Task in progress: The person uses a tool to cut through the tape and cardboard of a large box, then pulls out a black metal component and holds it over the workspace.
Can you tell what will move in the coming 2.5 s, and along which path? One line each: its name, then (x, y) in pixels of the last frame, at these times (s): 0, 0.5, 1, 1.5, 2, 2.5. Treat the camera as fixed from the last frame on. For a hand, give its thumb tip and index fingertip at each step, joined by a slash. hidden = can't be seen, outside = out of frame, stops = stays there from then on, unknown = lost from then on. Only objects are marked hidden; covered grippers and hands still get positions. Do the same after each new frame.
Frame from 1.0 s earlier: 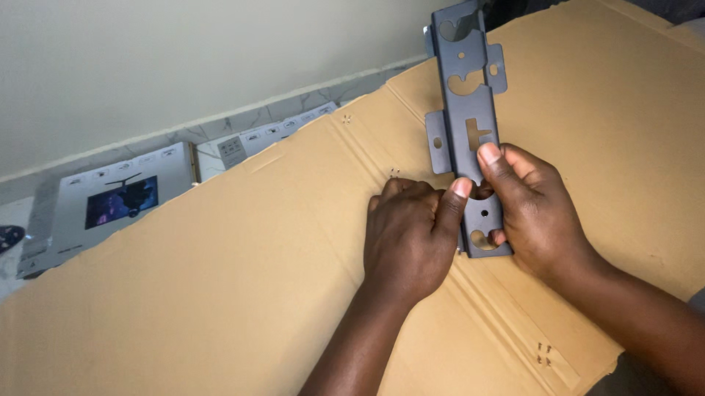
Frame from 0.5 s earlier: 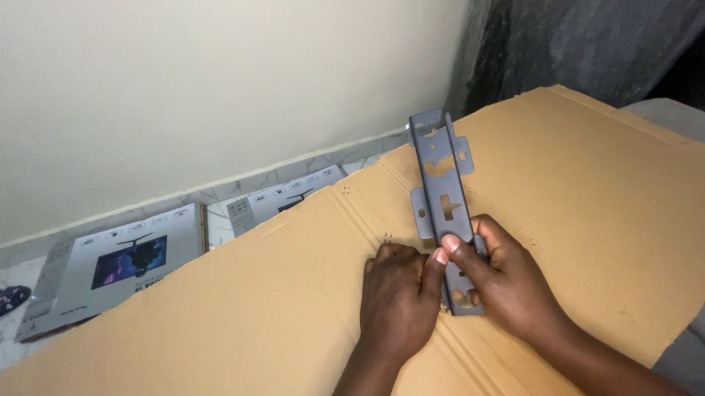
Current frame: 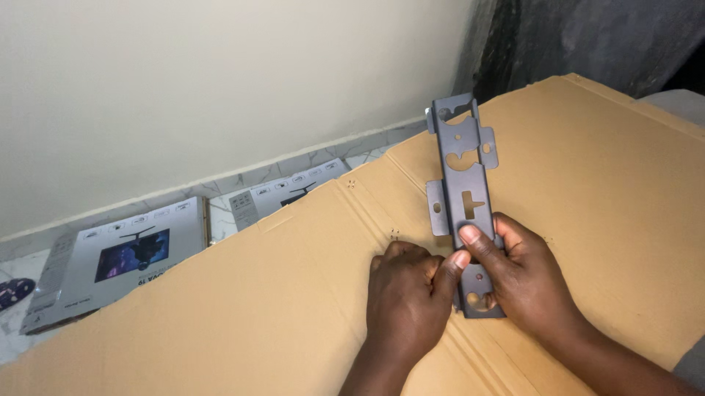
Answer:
black metal mounting bracket: (467, 205) (466, 208) (471, 207) (471, 205) (485, 200) (479, 201)
left hand: (465, 256)/(440, 297) (469, 269)/(442, 298) (472, 267)/(448, 298) (476, 269)/(445, 300) (472, 265)/(445, 290) (467, 276)/(450, 286)
right hand: (462, 226)/(465, 255) (469, 229)/(466, 259) (480, 233)/(471, 258) (487, 238)/(466, 244) (493, 228)/(472, 248) (491, 246)/(480, 259)

